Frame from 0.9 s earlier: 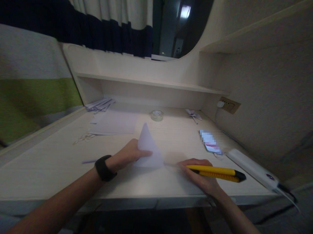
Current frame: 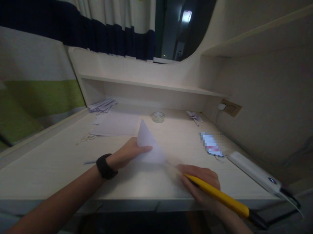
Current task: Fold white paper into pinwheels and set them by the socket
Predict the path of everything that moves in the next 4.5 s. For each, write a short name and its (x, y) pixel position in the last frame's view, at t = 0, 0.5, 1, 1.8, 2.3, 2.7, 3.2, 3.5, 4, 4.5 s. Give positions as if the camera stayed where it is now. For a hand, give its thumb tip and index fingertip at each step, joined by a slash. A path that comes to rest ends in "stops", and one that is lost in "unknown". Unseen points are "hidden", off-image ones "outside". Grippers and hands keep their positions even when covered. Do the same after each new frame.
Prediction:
yellow utility knife: (216, 194) (214, 185) (237, 168) (184, 124) (185, 127) (182, 131) (179, 134) (176, 137) (177, 137) (176, 120)
square of white paper: (149, 145) (149, 145) (148, 141) (151, 127) (157, 135) (163, 145) (163, 148) (161, 150) (162, 152) (162, 136)
left hand: (152, 148)/(155, 146) (153, 148)/(155, 145) (151, 144)/(152, 145) (154, 126)/(156, 124) (159, 136)/(160, 134) (149, 136)/(150, 134) (145, 134)/(143, 125) (131, 118)/(128, 113) (134, 118)/(132, 115) (165, 150)/(162, 126)
right hand: (182, 176)/(179, 172) (181, 171)/(179, 166) (211, 156)/(201, 162) (173, 127)/(173, 130) (175, 133)/(176, 134) (178, 139)/(179, 139) (179, 141)/(180, 143) (176, 143)/(179, 147) (174, 142)/(177, 146) (167, 122)/(168, 125)

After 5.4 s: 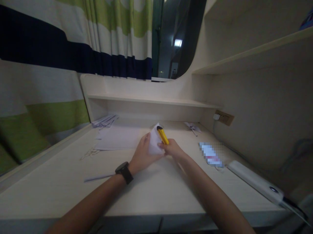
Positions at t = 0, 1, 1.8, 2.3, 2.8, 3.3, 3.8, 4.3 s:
yellow utility knife: (165, 138) (169, 137) (165, 138) (170, 136) (178, 137) (173, 146) (171, 147) (170, 148)
square of white paper: (156, 141) (149, 140) (148, 141) stops
left hand: (162, 155)/(153, 133) (147, 137)/(146, 134) (148, 141)/(146, 137) (145, 139)/(143, 135) (148, 141)/(147, 138) stops
right hand: (157, 144)/(159, 146) (160, 143)/(167, 146) (161, 144)/(164, 145) (167, 138)/(167, 138) (172, 132)/(171, 135) (164, 139)/(164, 141) (162, 140)/(162, 142) (160, 143)/(160, 144)

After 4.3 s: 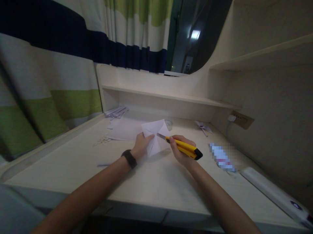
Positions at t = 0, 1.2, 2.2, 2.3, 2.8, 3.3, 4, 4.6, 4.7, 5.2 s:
yellow utility knife: (181, 146) (171, 149) (174, 148) (178, 145) (182, 142) (181, 141) (184, 142) stops
square of white paper: (156, 136) (154, 133) (150, 130) (150, 132) (156, 146) (157, 149) (157, 147) (160, 152) (160, 153) (158, 154)
left hand: (156, 135)/(154, 131) (151, 132)/(150, 131) (148, 129)/(147, 127) (148, 130)/(148, 128) (155, 143)/(156, 141) (147, 139)/(149, 133) (150, 137)/(151, 131) (154, 137)/(152, 136) (154, 138)/(152, 138) (138, 130)/(138, 129)
right hand: (171, 139)/(170, 140) (161, 150)/(164, 140) (166, 147)/(163, 139) (171, 141)/(169, 134) (185, 142)/(180, 138) (186, 145)/(180, 140) (181, 136)/(179, 130) (171, 140)/(173, 139) (171, 139)/(173, 140) (171, 140)/(170, 139)

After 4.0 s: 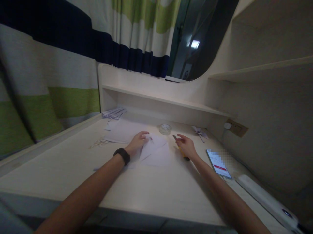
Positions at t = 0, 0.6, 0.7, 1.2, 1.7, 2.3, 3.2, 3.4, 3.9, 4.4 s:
square of white paper: (156, 151) (158, 156) (159, 158) (156, 158) (156, 160) (157, 158) (162, 160) stops
left hand: (149, 140)/(150, 134) (153, 141)/(151, 139) (153, 142)/(151, 142) (137, 133)/(137, 132) (99, 143)/(100, 146) (129, 144)/(129, 146) (163, 149)/(160, 155) (164, 148)/(161, 154) (162, 149)/(161, 152) (161, 145)/(159, 153)
right hand: (179, 141)/(177, 134) (170, 144)/(171, 143) (170, 143)/(171, 145) (170, 144)/(168, 144) (167, 149)/(164, 145) (165, 149)/(161, 146) (164, 151)/(161, 149) (164, 149)/(162, 150) stops

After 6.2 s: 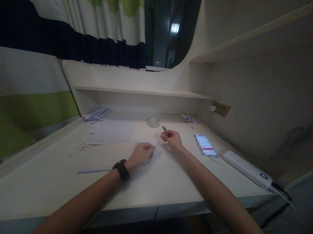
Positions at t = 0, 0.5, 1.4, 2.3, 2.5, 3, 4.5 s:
left hand: (155, 148)/(153, 155) (152, 142)/(150, 147) (153, 145)/(152, 147) (151, 146)/(152, 148) (150, 146)/(151, 148) (150, 147)/(152, 148) (152, 146)/(154, 148)
right hand: (161, 135)/(162, 134) (155, 144)/(156, 144) (157, 143)/(153, 143) (156, 148)/(155, 149) (156, 147)/(153, 145) (155, 150)/(153, 147) (154, 148)/(153, 143)

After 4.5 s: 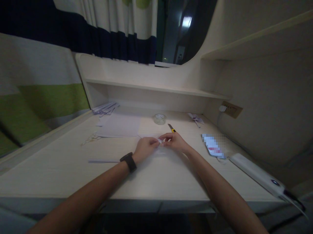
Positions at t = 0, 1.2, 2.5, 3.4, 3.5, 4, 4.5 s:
square of white paper: (158, 144) (155, 147) (155, 148) (152, 149) stops
left hand: (158, 143)/(160, 145) (154, 140)/(158, 131) (151, 143)/(152, 143) (151, 144)/(154, 137) (152, 144)/(154, 137) (152, 143)/(148, 136) (154, 144)/(151, 139)
right hand: (161, 145)/(159, 140) (167, 153)/(163, 148) (167, 149)/(162, 143) (159, 152)/(155, 143) (159, 150)/(154, 141) (161, 148)/(159, 141) (161, 151)/(159, 144)

